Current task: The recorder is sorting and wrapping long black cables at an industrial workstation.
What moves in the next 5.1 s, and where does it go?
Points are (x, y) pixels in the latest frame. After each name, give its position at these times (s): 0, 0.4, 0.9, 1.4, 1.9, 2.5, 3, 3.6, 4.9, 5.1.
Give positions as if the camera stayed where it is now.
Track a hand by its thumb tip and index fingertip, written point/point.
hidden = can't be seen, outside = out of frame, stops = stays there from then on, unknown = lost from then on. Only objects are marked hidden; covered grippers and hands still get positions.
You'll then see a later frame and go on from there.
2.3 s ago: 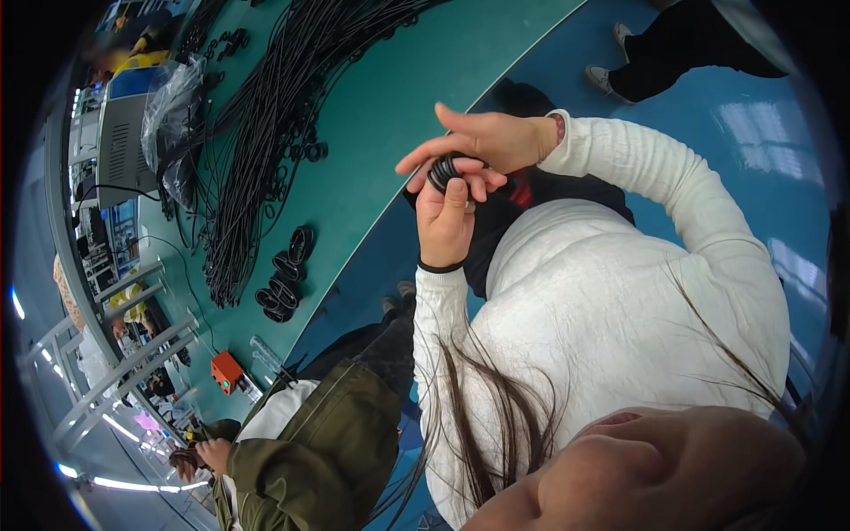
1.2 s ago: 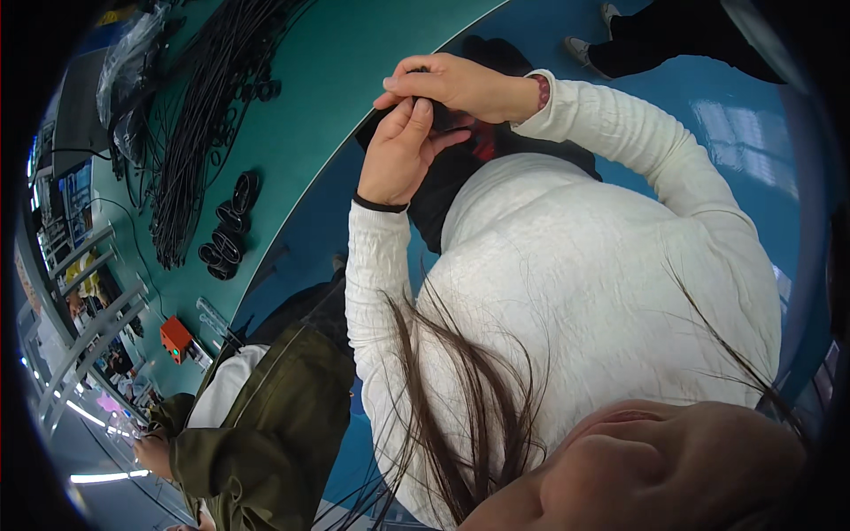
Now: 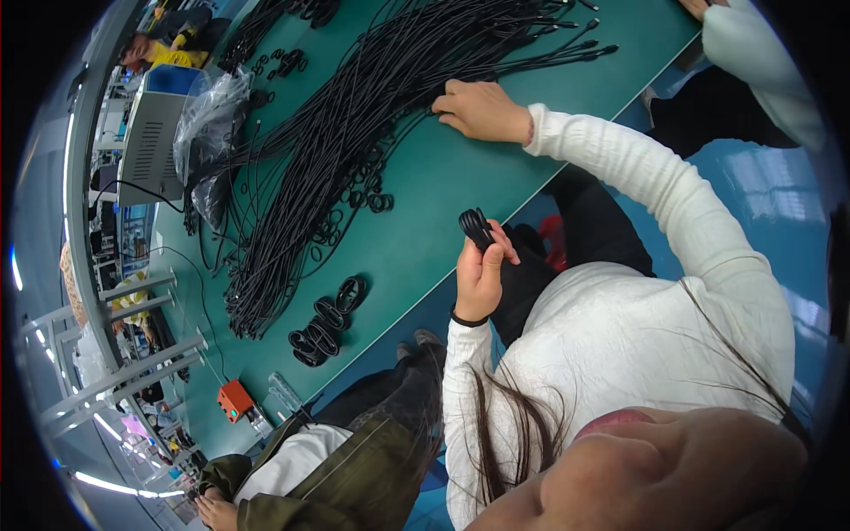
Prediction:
black cable: (477, 230) (433, 206) (391, 152) (400, 146) (453, 152) (482, 171) (498, 180) (505, 196) (498, 183) (499, 184)
small black elastic band: hidden (440, 128) (455, 127) (472, 127) (492, 127) hidden hidden hidden hidden hidden
left hand: (498, 243)/(505, 245) (456, 214)/(465, 217) (408, 141)/(414, 150) (423, 144)/(428, 150) (473, 171)/(477, 176) (486, 192)/(496, 197) (495, 188)/(513, 186) (506, 210)/(524, 200) (514, 215)/(509, 201) (512, 213)/(509, 200)
right hand: (451, 110)/(447, 107) (443, 119)/(444, 121) (438, 147)/(441, 152) (476, 179)/(482, 189) (511, 155)/(474, 129) (507, 165)/(476, 148) (502, 157)/(477, 165) (507, 171)/(486, 180) (501, 160)/(489, 164) (503, 165)/(493, 168)

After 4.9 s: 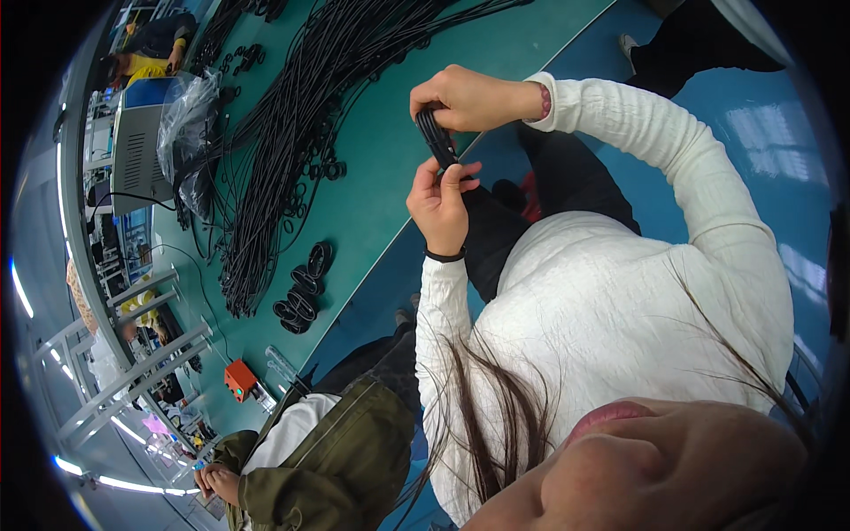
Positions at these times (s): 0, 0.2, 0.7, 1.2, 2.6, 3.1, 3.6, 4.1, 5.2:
black cable: hidden hidden hidden hidden hidden hidden (113, 245) hidden (437, 247)
left hand: (457, 167)/(452, 154) (455, 166)/(451, 153) (464, 162)/(456, 150) (474, 166)/(463, 153) (446, 152)/(443, 141) (415, 164)/(412, 155) (153, 214)/(122, 262) (156, 246)/(148, 242) (431, 315)/(481, 321)
right hand: (438, 115)/(426, 121) (440, 120)/(430, 124) (441, 118)/(431, 120) (442, 121)/(430, 125) outside (306, 115)/(304, 108) (120, 183)/(118, 195) unknown

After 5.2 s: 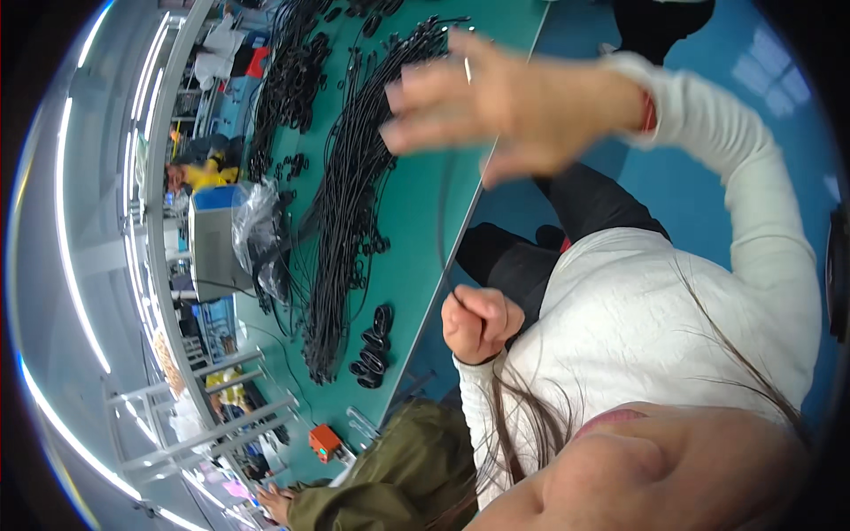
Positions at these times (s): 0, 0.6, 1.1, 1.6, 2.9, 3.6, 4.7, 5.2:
black cable: (444, 259) (465, 236) (489, 232) (485, 225) (479, 218) (457, 245) (435, 244) (438, 248)
left hand: (451, 314)/(489, 315) (405, 249)/(419, 228) (483, 233)/(499, 213) (464, 225)/(476, 203) (466, 243)/(499, 213) (417, 243)/(414, 221) (421, 238)/(416, 218) (427, 256)/(437, 218)
right hand: (481, 85)/(453, 67) (522, 234)/(515, 233) (484, 200)/(485, 196) (480, 207)/(481, 206) (486, 198)/(494, 202) (564, 233)/(572, 229) (546, 210)/(551, 206) (501, 218)/(500, 221)

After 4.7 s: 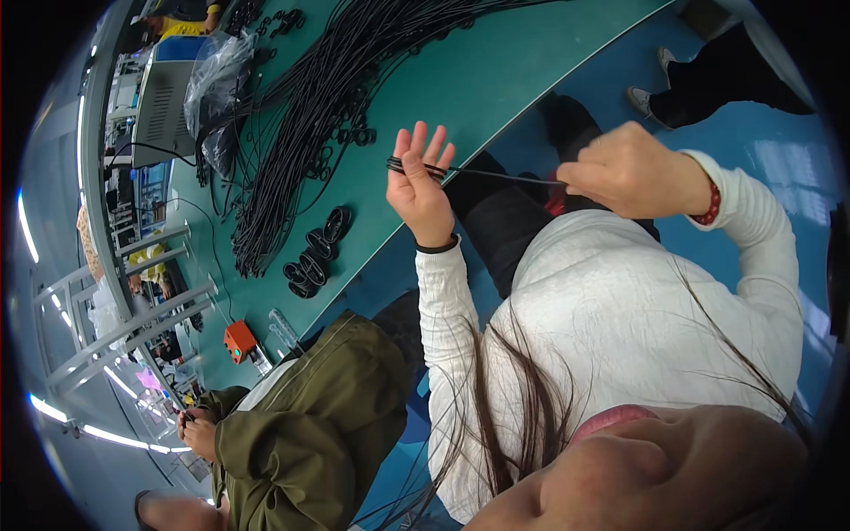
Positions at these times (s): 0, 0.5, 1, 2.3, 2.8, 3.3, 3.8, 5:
black cable: (428, 169) (430, 175) (467, 170) (459, 161) (480, 168) (492, 151) (499, 147) (440, 165)
left hand: (408, 155)/(406, 129) (420, 184)/(447, 140) (471, 171)/(469, 135) (470, 158)/(458, 126) (480, 169)/(502, 158) (514, 168)/(519, 151) (497, 157)/(479, 143) (458, 174)/(471, 179)
right hand: (577, 179)/(585, 178) (510, 162)/(506, 163) (531, 133)/(539, 124) (546, 170)/(543, 168) (491, 157)/(472, 159) (479, 160)/(475, 175) (478, 135)/(480, 149) (428, 58)/(428, 49)

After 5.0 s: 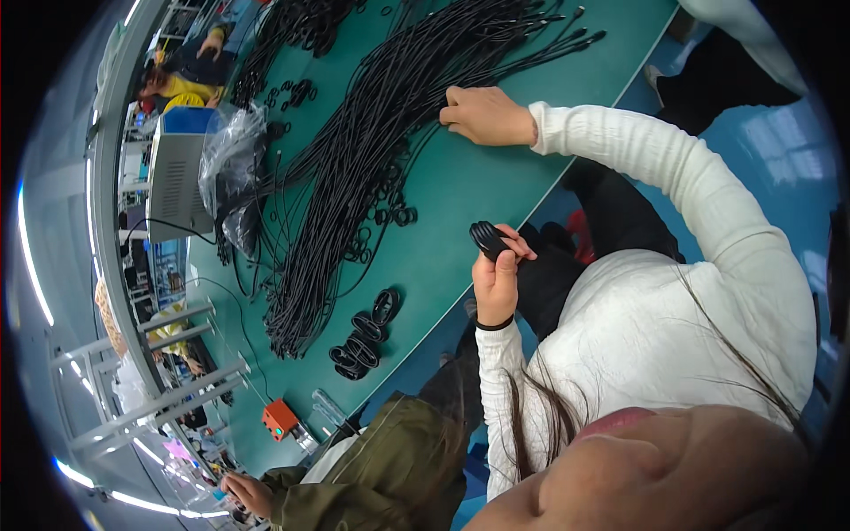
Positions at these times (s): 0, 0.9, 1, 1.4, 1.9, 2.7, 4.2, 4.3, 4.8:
black cable: (489, 240) (410, 179) (401, 179) (380, 174) (384, 144) (437, 156) (526, 166) (532, 171) (525, 182)
left hand: (508, 248)/(520, 250) (427, 174)/(436, 177) (423, 172)/(426, 177) (395, 177)/(398, 189) (405, 139)/(417, 144) (454, 161)/(465, 167) (531, 180)/(544, 175) (530, 181)/(546, 172) (527, 199)/(546, 192)
right hand: (454, 128)/(452, 118) (457, 144)/(459, 153) (457, 136)/(459, 144) (459, 146)/(462, 152) (460, 150)/(462, 155) (506, 151)/(463, 142) (533, 147)/(507, 147) (534, 149)/(511, 151) (531, 159)/(512, 159)

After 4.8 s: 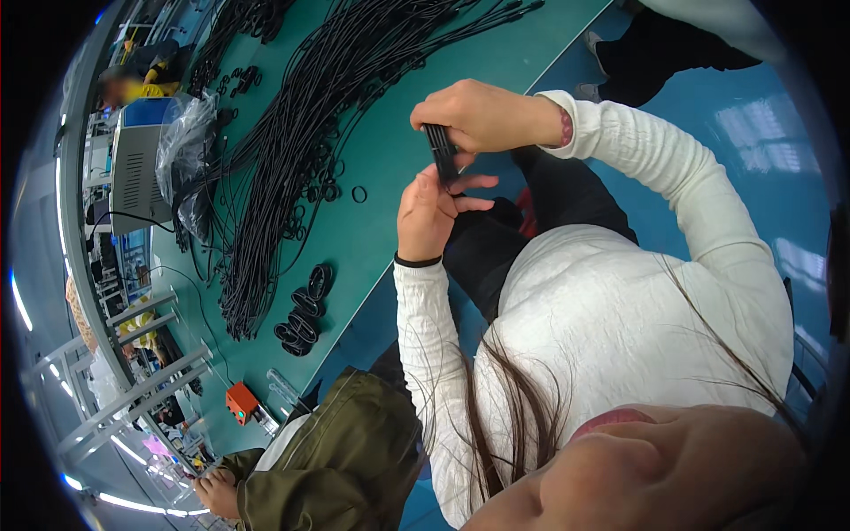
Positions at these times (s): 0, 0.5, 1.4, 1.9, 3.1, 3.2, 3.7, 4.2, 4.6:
black cable: (441, 153) (435, 145) (449, 145) (445, 135) (467, 75) (455, 72) hidden hidden hidden
black cable: hidden hidden hidden hidden hidden hidden hidden (276, 121) (165, 169)
left hand: (441, 169)/(464, 162) (445, 168)/(469, 175) (449, 165)/(472, 173) (450, 167)/(472, 175) (467, 100)/(491, 99) (460, 97)/(484, 94) (413, 167)/(422, 151) (397, 224)/(398, 209) (268, 244)/(229, 272)
right hand: (449, 131)/(428, 131) (454, 146)/(458, 147) (445, 125)/(425, 117) (442, 141)/(421, 136) (472, 60)/(463, 61) (463, 58)/(454, 59) (327, 34)/(327, 37) (290, 118)/(290, 115) (187, 164)/(184, 164)

